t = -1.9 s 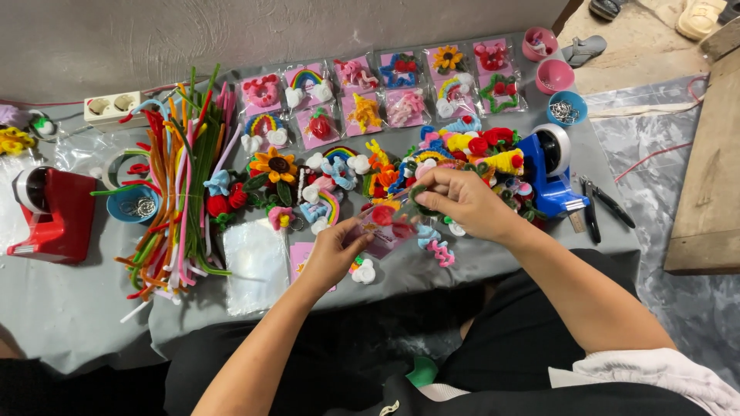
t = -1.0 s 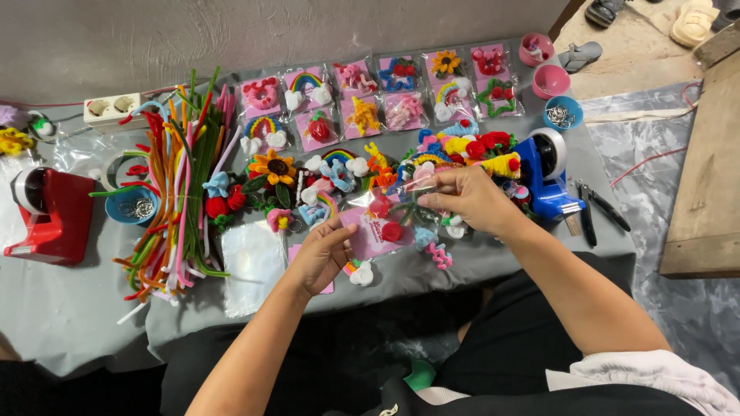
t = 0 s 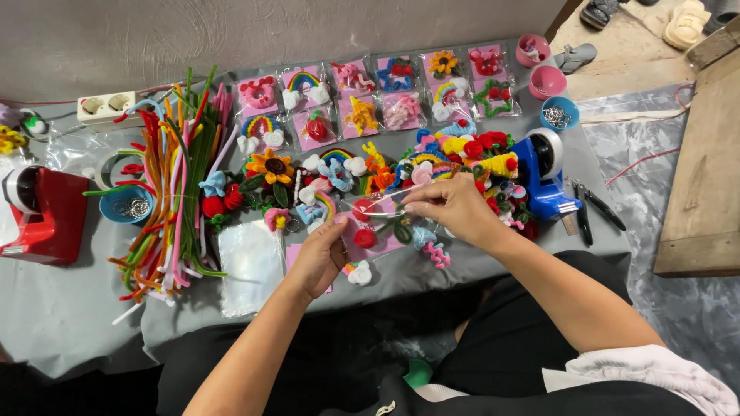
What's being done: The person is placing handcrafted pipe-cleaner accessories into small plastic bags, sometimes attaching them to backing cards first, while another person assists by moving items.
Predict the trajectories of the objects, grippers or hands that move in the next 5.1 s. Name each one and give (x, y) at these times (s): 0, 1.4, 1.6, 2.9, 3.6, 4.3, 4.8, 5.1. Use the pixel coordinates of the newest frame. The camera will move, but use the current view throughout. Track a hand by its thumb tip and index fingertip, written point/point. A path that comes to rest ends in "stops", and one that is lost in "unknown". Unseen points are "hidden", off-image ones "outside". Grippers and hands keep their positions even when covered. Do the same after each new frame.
left hand: (340, 219)/(354, 219) (358, 223)/(362, 223) (359, 224)/(362, 223) (361, 221)/(363, 225) (362, 222)/(356, 222) (362, 220)/(365, 209) (344, 204)/(351, 199) (340, 203)/(347, 200)
right hand: (405, 210)/(403, 201) (401, 223)/(403, 216) (395, 226)/(398, 218) (397, 219)/(396, 210) (411, 197)/(407, 199) (407, 212)/(407, 206) (401, 197)/(401, 180) (397, 202)/(397, 187)

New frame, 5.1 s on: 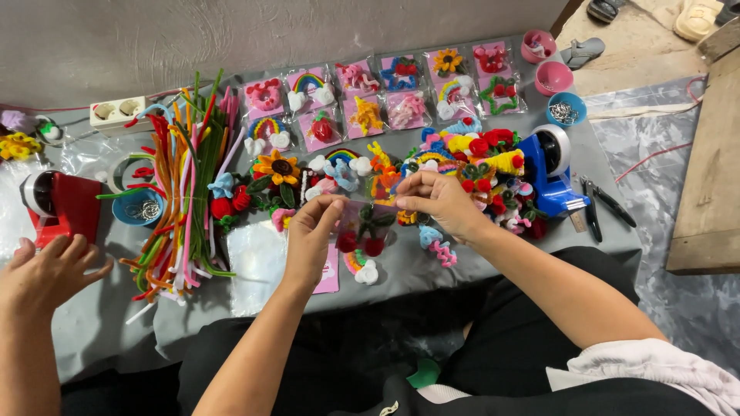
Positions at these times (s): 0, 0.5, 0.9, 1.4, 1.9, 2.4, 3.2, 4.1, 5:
bagged cherry keychain on pink card: (367, 228) (384, 225) (368, 229) (361, 222) (353, 218) (367, 227) (380, 219) (376, 223) (382, 229)
left hand: (342, 205)/(348, 201) (347, 204)/(351, 202) (336, 199)/(341, 197) (324, 194)/(329, 193) (316, 194)/(321, 192) (337, 202)/(340, 198) (351, 213)/(351, 204) (342, 205)/(345, 201) (386, 226)/(383, 207)
right hand: (399, 203)/(399, 188) (400, 195)/(414, 185) (394, 215)/(394, 201) (387, 229)/(385, 223) (389, 243)/(384, 234) (395, 197)/(408, 188) (403, 190)/(398, 183) (401, 192)/(397, 196) (386, 204)/(377, 212)

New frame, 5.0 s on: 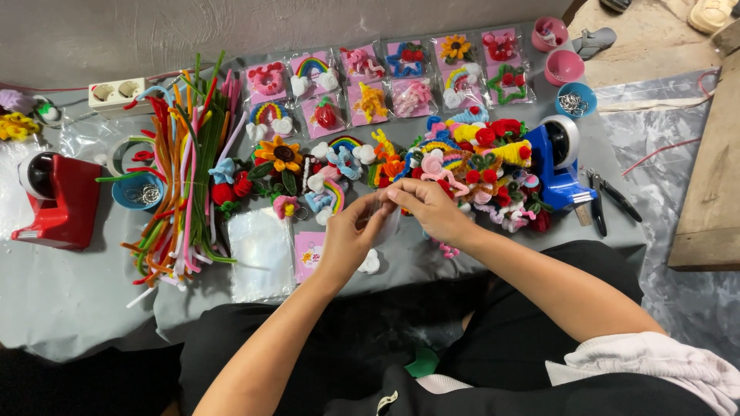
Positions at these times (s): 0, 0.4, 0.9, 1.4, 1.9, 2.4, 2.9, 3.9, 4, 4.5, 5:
bagged cherry keychain on pink card: (385, 217) (377, 205) (381, 204) (382, 208) (384, 198) (387, 196) (385, 198) (381, 199) (381, 199) (378, 197) (374, 188)
left hand: (389, 213)/(386, 195) (343, 193)/(356, 186) (356, 199)/(360, 193) (364, 199)/(367, 198) (357, 198)/(359, 190) (355, 197)/(354, 197) (354, 196)/(355, 197) (345, 197)/(346, 198) (346, 197)/(346, 199) (340, 196)/(340, 198) (339, 194)/(341, 192)
right hand: (390, 192)/(381, 199) (400, 182)/(402, 168) (400, 185)/(397, 185) (402, 182)/(398, 182) (404, 170)/(404, 173) (409, 163)/(408, 169) (414, 173)/(412, 170) (598, 200)/(597, 195) (602, 198)/(602, 195) (604, 212)/(604, 208) (596, 214)/(592, 215)

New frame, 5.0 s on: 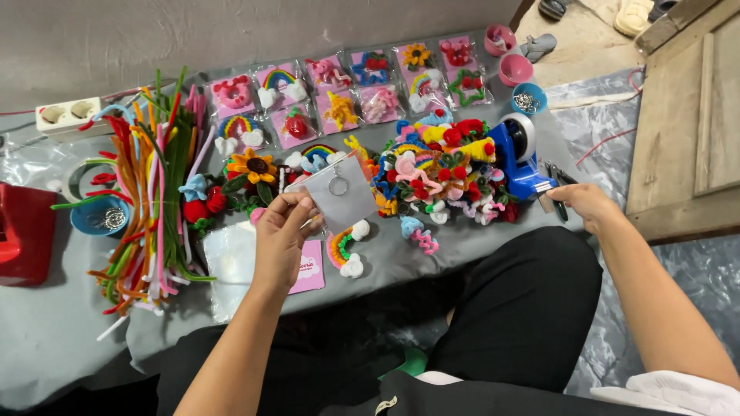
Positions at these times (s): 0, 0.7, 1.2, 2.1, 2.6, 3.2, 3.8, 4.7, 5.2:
bagged cherry keychain on pink card: (340, 194) (334, 195) (337, 192) (347, 199) (342, 200) (344, 227) (352, 223) (340, 218) (338, 225)
small piece of clear tape: (546, 198) (383, 182) (365, 185) (352, 193) hidden hidden hidden hidden hidden
left hand: (306, 204)/(308, 202) (310, 202)/(313, 204) (304, 201)/(306, 202) (325, 210)/(326, 213) (315, 206)/(317, 210) (338, 220)/(342, 221) (333, 218)/(339, 217) (311, 207)/(318, 232) (302, 207)/(320, 218)
right hand: (553, 195)/(550, 196) (391, 188)/(391, 184) (368, 188)/(371, 188) (356, 195)/(356, 194) (352, 202)/(363, 194) (352, 212)/(335, 187) (358, 200)/(348, 184) (348, 252)/(330, 191) (351, 258)/(331, 197)

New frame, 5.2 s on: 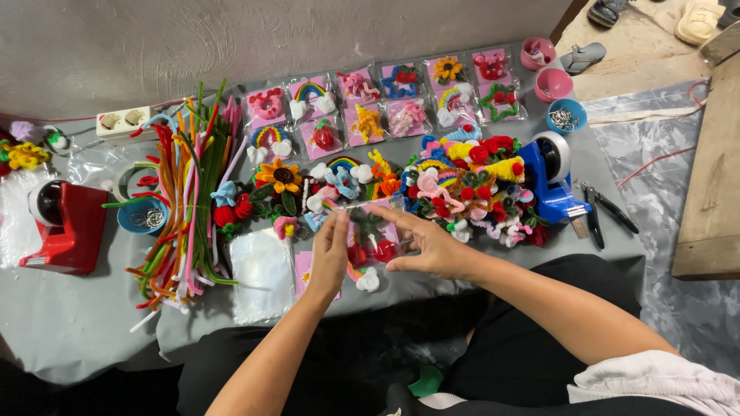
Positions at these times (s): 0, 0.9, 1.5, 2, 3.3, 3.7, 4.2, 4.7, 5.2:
bagged cherry keychain on pink card: (372, 233) (382, 234) (390, 230) (394, 232) (398, 210) (396, 208) (410, 90) (376, 88) (370, 96)
left hand: (340, 212)/(356, 225) (358, 216)/(362, 244) (375, 216)/(380, 237) (379, 219)/(382, 241) (378, 234)/(379, 225) (374, 242)/(378, 235) (352, 252)/(355, 252) (363, 280)/(354, 268) (364, 280)/(354, 267)
right hand: (382, 267)/(369, 206) (397, 227)/(400, 173) (394, 209)/(398, 227) (398, 214)/(396, 225) (422, 192)/(419, 208) (422, 200)/(419, 201) (436, 89)/(432, 95) (397, 86)/(393, 87) (389, 93)/(389, 95)

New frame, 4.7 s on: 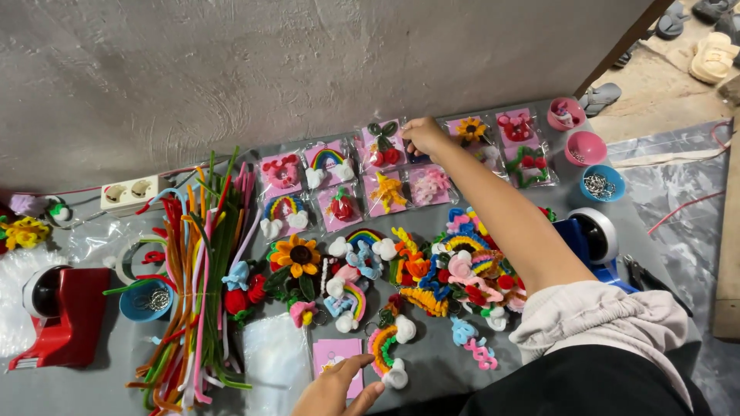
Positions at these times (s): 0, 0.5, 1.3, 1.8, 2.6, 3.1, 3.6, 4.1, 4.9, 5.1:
bagged cherry keychain on pink card: (383, 143) (377, 150) (366, 174) stops
pink backing card with logo: (336, 364) (336, 364) (336, 364) (336, 364) (336, 364) (336, 364) (333, 352) (425, 267) (387, 328) (385, 343)
empty clear plastic bag: (277, 364) (277, 364) (277, 364) (277, 364) (277, 364) (277, 364) (259, 372) (350, 353) (365, 328) (367, 335)
left hand: (380, 385)/(369, 361) (381, 384)/(368, 358) (373, 409)/(362, 378) (239, 361)/(251, 350) (272, 342)/(229, 348) (243, 346)/(223, 343) (237, 361)/(238, 356) (347, 367)/(341, 362) (361, 353)/(357, 352) (365, 343)/(364, 344)
right hand: (405, 134)/(401, 135) (397, 141)/(396, 141) (436, 171)/(427, 164) (452, 317)/(438, 301) (344, 369)/(347, 348) (337, 370)/(342, 344) (356, 337)/(357, 335) (473, 277)/(477, 251) (424, 312)/(410, 301) (413, 323)/(398, 319)

